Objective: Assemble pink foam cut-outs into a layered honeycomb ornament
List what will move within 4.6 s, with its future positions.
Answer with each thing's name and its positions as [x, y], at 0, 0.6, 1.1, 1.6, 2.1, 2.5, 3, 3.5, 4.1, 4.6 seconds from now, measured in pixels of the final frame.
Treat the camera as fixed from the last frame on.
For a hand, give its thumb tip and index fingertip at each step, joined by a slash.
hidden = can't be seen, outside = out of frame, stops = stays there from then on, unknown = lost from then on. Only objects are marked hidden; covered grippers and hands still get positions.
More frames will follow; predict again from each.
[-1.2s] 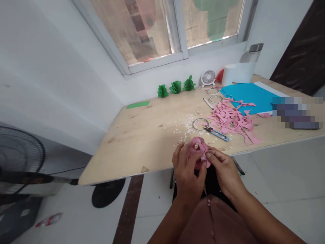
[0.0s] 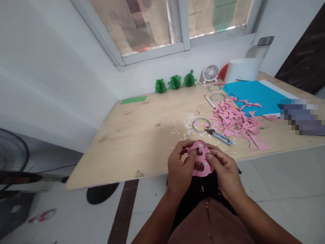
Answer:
pink foam honeycomb ornament: [200, 159] [203, 157] [202, 160] [201, 161] [202, 158] [203, 162] [202, 165] [199, 163] [201, 160] [201, 160]
left hand: [197, 150]/[196, 145] [199, 154]/[202, 151] [198, 153]/[203, 153] [197, 154]/[202, 153] [196, 154]/[202, 152] [198, 153]/[203, 154] [196, 152]/[202, 154] [177, 144]/[180, 143] [195, 156]/[199, 156] [197, 159]/[202, 162]
right hand: [205, 154]/[202, 154] [205, 154]/[200, 151] [206, 159]/[200, 155] [205, 159]/[200, 156] [205, 157]/[200, 156] [205, 158]/[202, 160] [205, 158]/[201, 160] [206, 155]/[202, 158] [205, 158]/[201, 156] [206, 161]/[201, 156]

